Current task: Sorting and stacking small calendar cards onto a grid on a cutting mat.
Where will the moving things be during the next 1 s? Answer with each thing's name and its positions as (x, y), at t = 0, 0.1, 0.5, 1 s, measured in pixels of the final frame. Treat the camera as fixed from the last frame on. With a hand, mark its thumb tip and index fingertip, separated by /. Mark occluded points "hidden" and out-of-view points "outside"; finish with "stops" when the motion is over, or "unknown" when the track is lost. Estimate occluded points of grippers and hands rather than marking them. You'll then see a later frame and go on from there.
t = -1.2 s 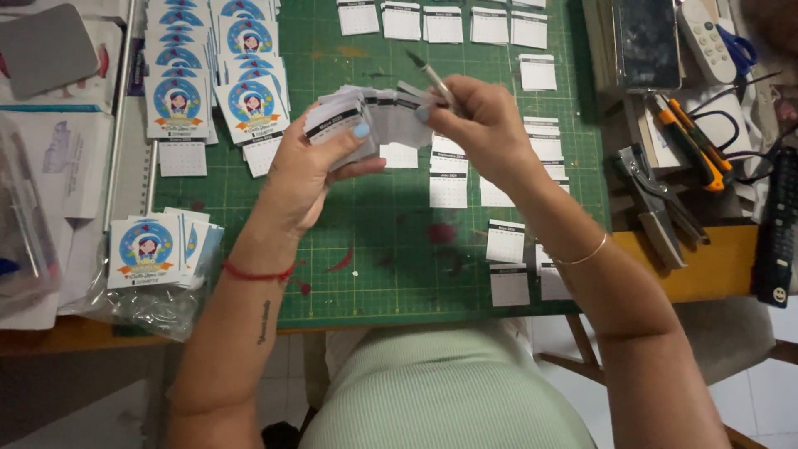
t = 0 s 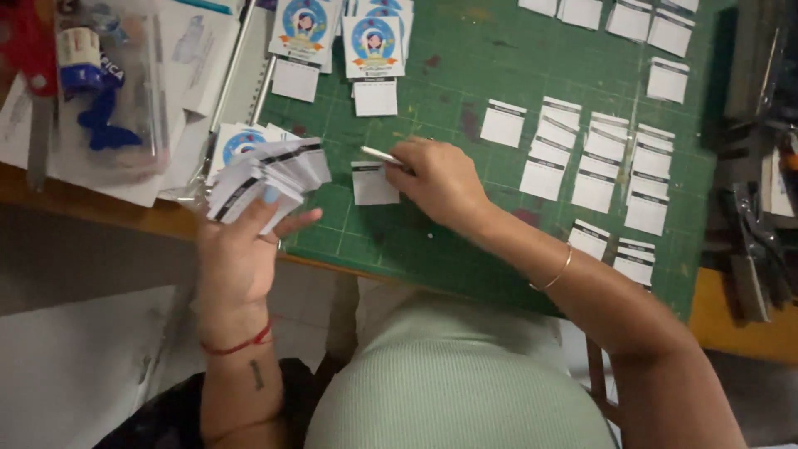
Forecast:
fanned stack of calendar cards: (264, 182) (275, 184) (307, 196) (324, 207)
white craft knife: (389, 158) (384, 159) (403, 141) (416, 136)
small calendar card: (308, 162) (324, 165) (367, 171) (389, 175)
left hand: (273, 195)/(246, 144) (288, 196)/(267, 145) (322, 199)/(311, 166) (343, 218)/(341, 181)
right hand: (392, 168)/(409, 178) (387, 165)/(395, 171) (395, 163)/(393, 165) (406, 167)/(412, 168)

